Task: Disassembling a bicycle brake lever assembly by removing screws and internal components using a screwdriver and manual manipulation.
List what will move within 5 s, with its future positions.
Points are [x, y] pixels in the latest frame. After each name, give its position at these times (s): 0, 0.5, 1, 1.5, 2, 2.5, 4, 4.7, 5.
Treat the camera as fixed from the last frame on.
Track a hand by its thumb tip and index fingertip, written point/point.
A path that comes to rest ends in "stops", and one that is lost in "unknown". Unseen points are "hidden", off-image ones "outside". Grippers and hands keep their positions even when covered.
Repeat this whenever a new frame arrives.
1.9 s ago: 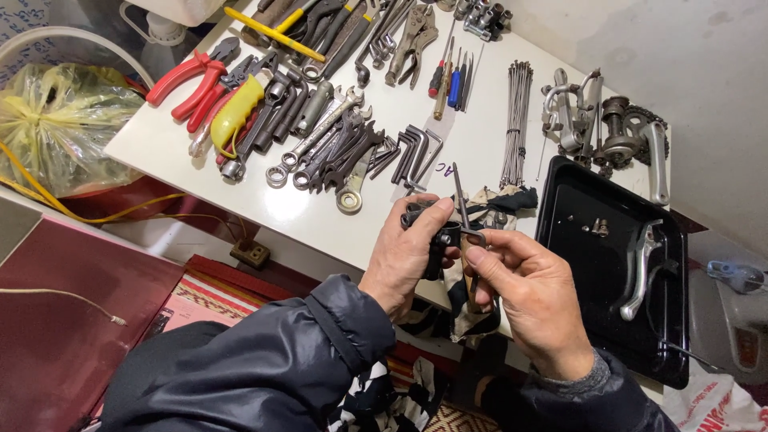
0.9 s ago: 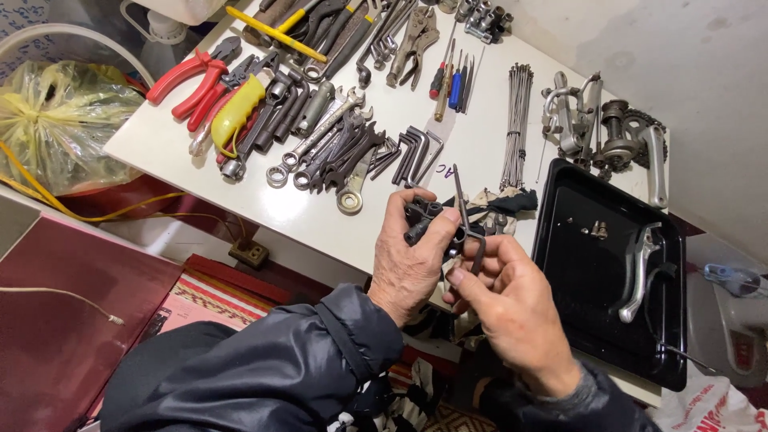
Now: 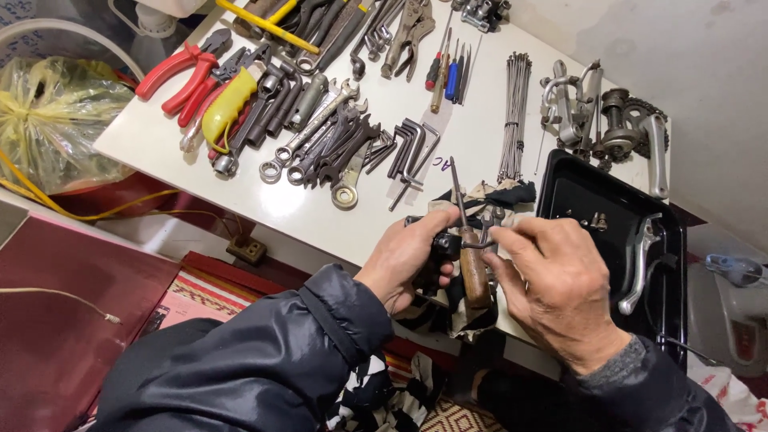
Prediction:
black brake lever housing: [438, 245] [462, 233] [494, 225] [534, 233] [555, 235] [548, 236] [534, 209] [544, 206] [550, 221]
dark L-shaped hex key: [480, 245] [490, 229] [538, 223] [581, 229] [661, 230] [630, 234] [609, 246] [611, 245] [617, 262]
left hand: [452, 209]/[453, 234] [473, 206]/[461, 216] [499, 185]/[504, 205] [539, 195]/[545, 215] [560, 210]/[562, 212] [554, 215]/[554, 213] [585, 228]/[533, 196] [607, 229]/[538, 180] [614, 257]/[554, 202]
right hand: [491, 251]/[495, 230] [499, 240]/[495, 220] [544, 256]/[538, 244] [580, 254]/[577, 245] [631, 238]/[640, 217] [619, 239]/[625, 227] [595, 247]/[600, 241] [641, 242]/[608, 249] [636, 271]/[650, 243]

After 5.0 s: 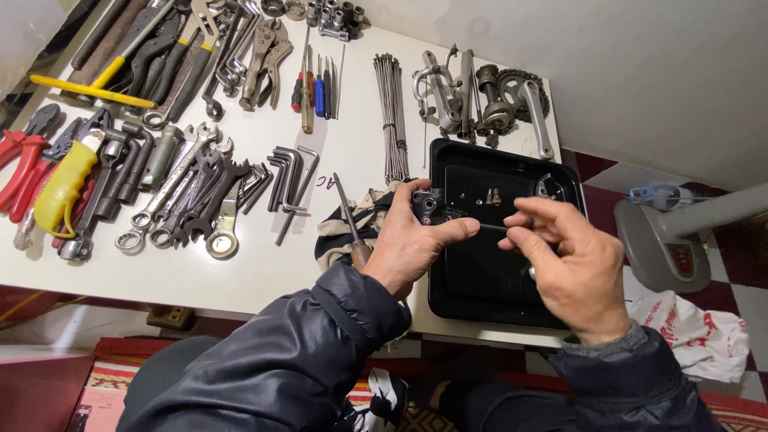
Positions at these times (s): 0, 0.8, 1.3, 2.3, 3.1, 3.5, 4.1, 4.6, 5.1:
black brake lever housing: [431, 206] [449, 216] [455, 220] [452, 215] [452, 217] [466, 223] [463, 227] [466, 229] [447, 230]
dark L-shaped hex key: [497, 228] [510, 238] [516, 245] [512, 241] [510, 242] [502, 252] [504, 253] [500, 256] [494, 261]
left hand: [488, 226]/[436, 185] [482, 244]/[445, 189] [489, 248]/[449, 193] [487, 244]/[446, 188] [483, 243]/[449, 189] [500, 255]/[458, 183] [486, 260]/[461, 191] [488, 262]/[462, 195] [490, 248]/[452, 219]
right hand: [515, 232]/[519, 202] [527, 259]/[519, 239] [539, 252]/[546, 216] [536, 258]/[526, 247] [536, 246]/[524, 234] [514, 258]/[499, 255] [506, 260]/[506, 256] [501, 259]/[499, 258] [494, 266]/[488, 267]

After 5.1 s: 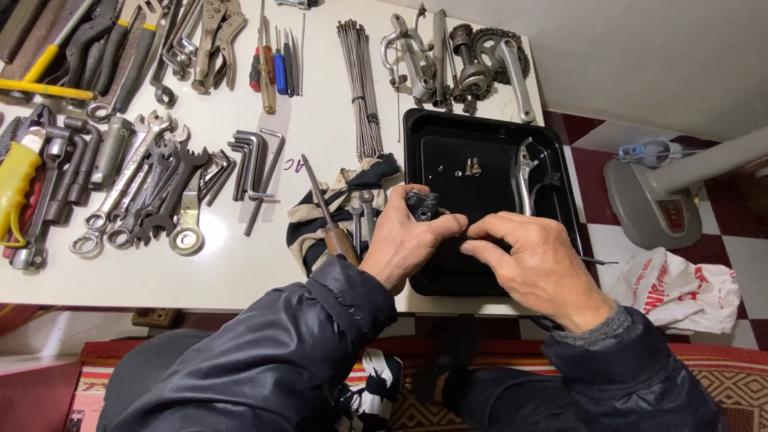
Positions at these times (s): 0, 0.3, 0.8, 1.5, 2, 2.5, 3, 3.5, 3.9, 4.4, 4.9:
black brake lever housing: [424, 208] [422, 209] [420, 208] [426, 209] [427, 209] [430, 210] [431, 210] [415, 207] [420, 225] [389, 208] [386, 204]
dark L-shaped hex key: [473, 236] [470, 238] [467, 237] [471, 242] [470, 242] [472, 242] [476, 245] [490, 230] [478, 215] [466, 197] [462, 185]
short silver bolt: hidden hidden hidden [458, 238] [458, 239] [462, 239] [464, 241] [477, 223] [458, 201] [438, 178] [451, 182]
left hand: [469, 224]/[430, 196] [461, 222]/[429, 198] [457, 220]/[426, 198] [459, 224]/[429, 198] [461, 224]/[430, 198] [461, 226]/[432, 199] [462, 225]/[432, 199] [457, 217]/[425, 204] [446, 217]/[435, 215] [402, 175]/[388, 186] [404, 177]/[392, 186]
right hand: [473, 243]/[467, 244] [473, 239]/[472, 248] [468, 242]/[465, 237] [471, 244]/[474, 245] [475, 248]/[468, 254] [478, 249]/[467, 250] [479, 253]/[474, 251] [492, 243]/[484, 236] [498, 219]/[491, 219] [457, 205]/[455, 190] [453, 190]/[453, 179]

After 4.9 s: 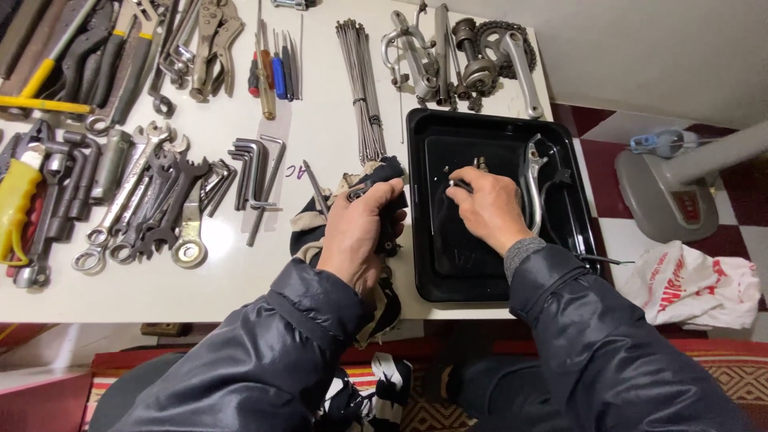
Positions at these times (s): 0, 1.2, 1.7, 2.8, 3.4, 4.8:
black brake lever housing: [384, 210] [422, 217] [421, 204] [418, 206] [418, 209] [430, 224]
dark L-shaped hex key: [463, 185] [469, 222] [472, 225] [469, 236] [466, 253] [465, 255]
short silver bolt: [451, 182] [476, 195] stops
left hand: [401, 181]/[390, 191] [422, 198]/[433, 182] [451, 224]/[434, 175] [456, 231]/[438, 183] [442, 241]/[433, 198] [455, 250]/[439, 204]
right hand: [453, 190]/[453, 179] [484, 239]/[473, 232] [482, 239]/[469, 243] [485, 230]/[457, 229] [472, 273]/[458, 251] [476, 262]/[468, 279]

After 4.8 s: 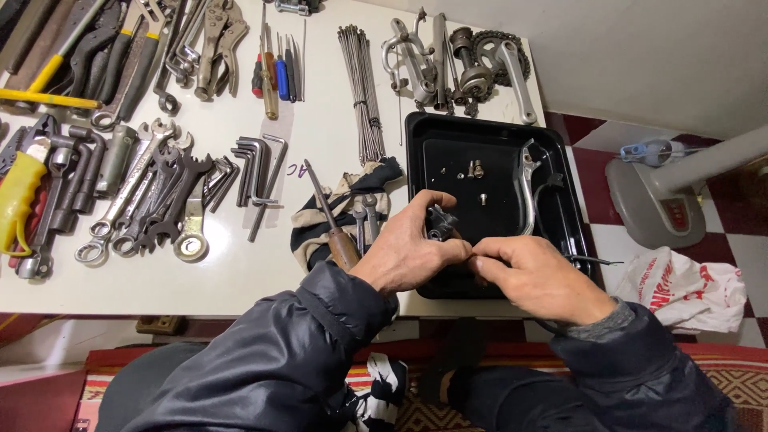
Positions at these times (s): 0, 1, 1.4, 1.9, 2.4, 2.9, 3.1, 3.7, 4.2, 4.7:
dark L-shaped hex key: [473, 257] [465, 247] [461, 244] [463, 246] [464, 249] [463, 246] [462, 247] [467, 246] hidden hidden
left hand: [465, 250]/[448, 206] [468, 196]/[443, 203] [466, 194]/[441, 202] [467, 194]/[440, 202] [474, 200]/[444, 205] [475, 200]/[445, 203] [476, 200]/[445, 203] [476, 200]/[444, 202] [473, 197]/[443, 201] [471, 197]/[444, 202]
right hand: [484, 263]/[475, 280] [472, 257]/[467, 261] [472, 255]/[462, 259] [470, 254]/[464, 250] [467, 259]/[467, 254] [472, 256]/[464, 257] [467, 258]/[467, 257] [474, 251]/[461, 254] [474, 240]/[460, 240] [459, 244]/[457, 241]

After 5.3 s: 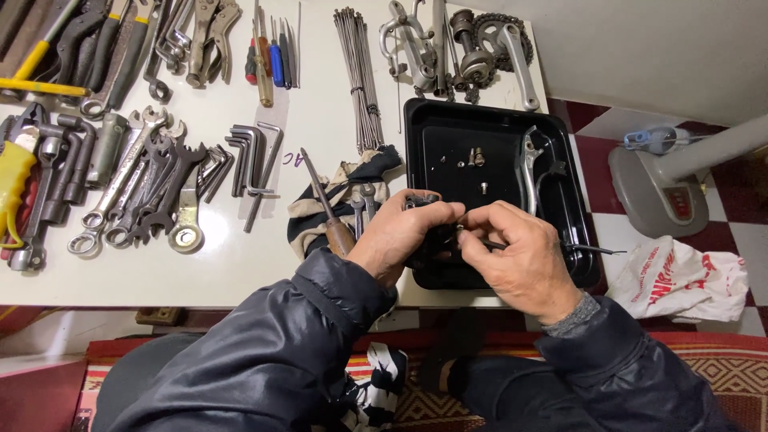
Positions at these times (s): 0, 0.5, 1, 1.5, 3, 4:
black brake lever housing: [432, 226] [426, 212] [426, 209] [426, 208] [419, 228] [419, 221]
dark L-shaped hex key: [492, 244] [497, 247] [495, 249] hidden [522, 184] [481, 237]
short silver bolt: [461, 227] [460, 227] [459, 227] hidden [494, 192] [495, 190]
black handlebar clamp piece: hidden hidden hidden hidden [429, 218] [447, 220]
left hand: [461, 208]/[443, 205] [447, 217]/[433, 197] [452, 215]/[437, 195] [454, 214]/[438, 195] [430, 188]/[412, 196] [416, 173]/[421, 190]
right hand: [456, 233]/[463, 229] [462, 229]/[458, 233] [460, 234]/[460, 229] [466, 235]/[459, 235] [501, 191]/[511, 182] [445, 241]/[447, 210]

